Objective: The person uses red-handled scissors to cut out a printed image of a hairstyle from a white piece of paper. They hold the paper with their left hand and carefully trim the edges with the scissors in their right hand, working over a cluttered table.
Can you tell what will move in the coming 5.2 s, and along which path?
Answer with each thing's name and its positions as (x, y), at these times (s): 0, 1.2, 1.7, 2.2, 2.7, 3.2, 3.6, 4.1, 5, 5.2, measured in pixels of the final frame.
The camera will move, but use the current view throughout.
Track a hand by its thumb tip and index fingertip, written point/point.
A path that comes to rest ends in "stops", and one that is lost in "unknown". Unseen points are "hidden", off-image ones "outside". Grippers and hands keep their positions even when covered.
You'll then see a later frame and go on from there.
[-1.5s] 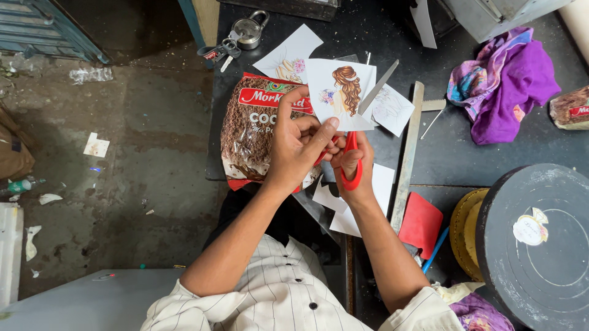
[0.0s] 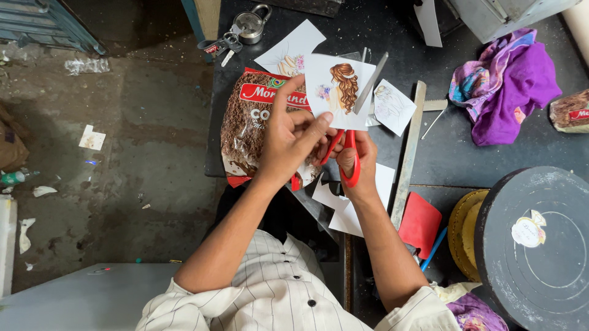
red-handled scissors: (349, 127) (335, 130) (331, 132) (327, 139) (324, 140) (325, 142) (347, 133) (349, 131) (355, 127) (355, 127)
white paper with printed brown hairstyle: (339, 91) (334, 86) (327, 91) (324, 101) (322, 103) (327, 106) (341, 95) (339, 97) (336, 101) (336, 102)
left hand: (327, 117)/(306, 78) (307, 100)/(305, 65) (301, 103)/(301, 68) (301, 106)/(304, 72) (303, 107)/(306, 73) (307, 109)/(312, 76) (320, 115)/(311, 81) (320, 116)/(306, 84) (337, 128)/(328, 106) (338, 127)/(334, 118)
right hand: (351, 153)/(333, 126) (354, 167)/(333, 122) (348, 172)/(323, 135) (346, 181)/(322, 116) (344, 181)/(320, 119) (346, 184)/(322, 126) (378, 172)/(335, 106) (378, 171)/(339, 106) (373, 162)/(345, 113) (371, 160)/(344, 113)

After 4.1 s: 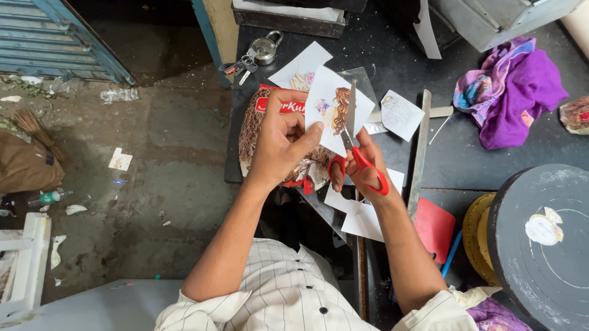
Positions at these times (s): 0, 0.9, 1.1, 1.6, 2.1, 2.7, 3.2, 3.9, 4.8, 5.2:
red-handled scissors: (349, 141) (355, 137) (356, 137) (356, 138) (353, 136) (343, 138) (341, 145) stops
white paper with printed brown hairstyle: (338, 109) (336, 113) (336, 114) (337, 115) (336, 115) (323, 108) (326, 111) (327, 110) (323, 114) (322, 113)
left hand: (320, 127)/(306, 99) (338, 138)/(329, 118) (339, 137)/(335, 129) (340, 138)/(341, 136) (339, 137)/(339, 136) (318, 118)/(318, 114) (319, 123)/(319, 112) (320, 124)/(317, 108) (315, 129)/(296, 85) (313, 126)/(298, 81)
right hand: (377, 176)/(340, 118) (373, 169)/(346, 125) (371, 167)/(345, 125) (369, 166)/(346, 125) (361, 165)/(344, 127) (340, 162)/(335, 130) (350, 169)/(332, 133) (358, 166)/(328, 133) (354, 175)/(333, 153) (353, 174)/(336, 136)

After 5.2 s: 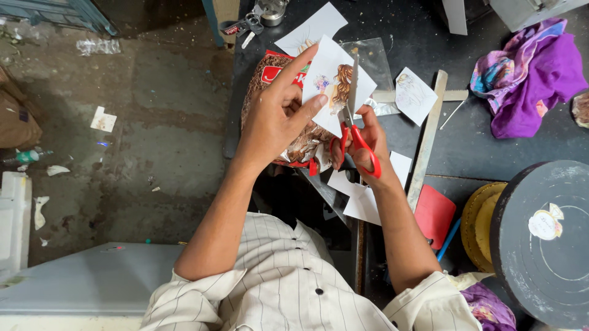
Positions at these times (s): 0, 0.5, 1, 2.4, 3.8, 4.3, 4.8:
red-handled scissors: (349, 120) (343, 122) (340, 124) (357, 124) (360, 116) (357, 119) (355, 119)
white paper with printed brown hairstyle: (336, 85) (328, 88) (326, 88) (341, 95) (348, 96) (338, 91) (335, 92)
left hand: (325, 100)/(312, 44) (315, 101)/(308, 46) (313, 102)/(309, 46) (336, 106)/(306, 67) (350, 116)/(350, 128) (335, 107)/(335, 112) (333, 108)/(335, 109)
right hand: (365, 157)/(347, 111) (357, 160)/(345, 113) (354, 159)/(342, 118) (379, 153)/(349, 101) (375, 144)/(346, 115) (367, 151)/(347, 107) (362, 149)/(347, 107)

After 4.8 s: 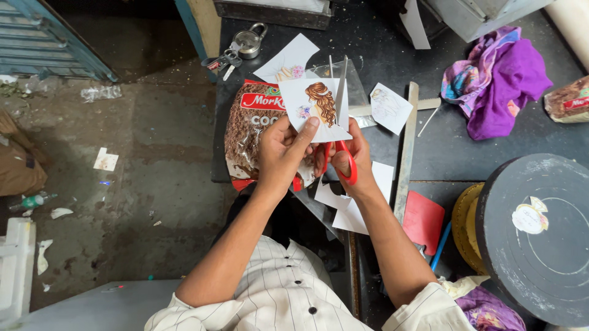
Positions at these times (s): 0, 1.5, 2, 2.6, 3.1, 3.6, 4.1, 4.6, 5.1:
red-handled scissors: (336, 131) (347, 115) (329, 122) (304, 155) (305, 154) (320, 167) (365, 169) (381, 163) (402, 164)
white paper with printed brown hairstyle: (315, 109) (330, 88) (307, 101) (289, 134) (287, 137) (302, 142) (363, 140) (381, 133) (405, 136)
right hand: (344, 157)/(329, 122) (354, 150)/(333, 106) (335, 157)/(316, 118) (310, 178)/(294, 155) (318, 181)/(295, 159) (326, 199)/(308, 162) (367, 200)/(353, 171) (380, 194)/(376, 156) (403, 195)/(395, 161)

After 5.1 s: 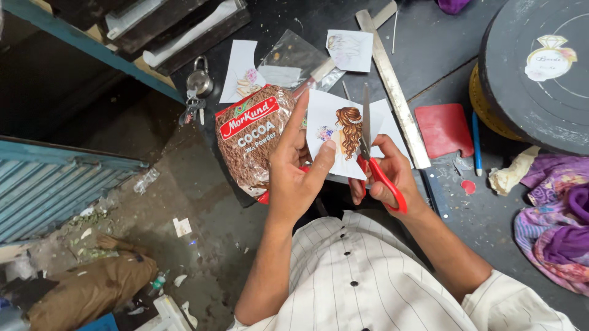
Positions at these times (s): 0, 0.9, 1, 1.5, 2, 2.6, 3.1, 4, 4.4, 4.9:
red-handled scissors: (364, 152) (353, 154) (354, 158) (371, 158) (384, 158) (384, 160) (377, 161) (370, 163) (372, 166) (367, 168)
white paper with printed brown hairstyle: (342, 132) (328, 141) (329, 144) (345, 144) (360, 141) (362, 143) (356, 144) (345, 147) (344, 150) (336, 157)
left hand: (330, 145)/(304, 95) (326, 155)/(281, 121) (327, 160)/(282, 125) (339, 161)/(298, 113) (352, 157)/(318, 109) (356, 163)/(320, 113) (349, 162)/(312, 116) (336, 166)/(307, 115) (332, 166)/(312, 113) (328, 170)/(310, 118)
right hand: (376, 192)/(361, 145) (366, 177)/(338, 142) (365, 180)/(337, 145) (372, 191)/(362, 153) (388, 191)/(376, 156) (401, 196)/(362, 158) (388, 194)/(370, 183) (380, 201)/(356, 165) (388, 206)/(371, 143) (391, 206)/(362, 135)

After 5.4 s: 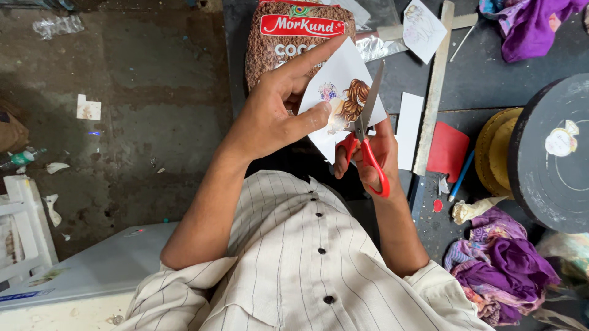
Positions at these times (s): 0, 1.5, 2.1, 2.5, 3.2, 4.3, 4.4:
red-handled scissors: (361, 131) (371, 120) (361, 117) (359, 113) (385, 131) (393, 126) (398, 125)
white paper with printed brown hairstyle: (342, 101) (350, 104) (343, 106) (340, 103) (373, 115) (390, 122) (389, 123)
left hand: (324, 112)/(333, 41) (337, 112)/(342, 71) (330, 109)/(337, 72) (329, 108)/(331, 73) (365, 99)/(365, 96) (380, 119)/(371, 112) (381, 120)/(371, 112)
right hand: (374, 177)/(363, 96) (394, 162)/(356, 92) (344, 159)/(353, 87) (337, 151)/(364, 85) (370, 168)/(401, 93) (395, 180)/(377, 100) (402, 185)/(380, 100)

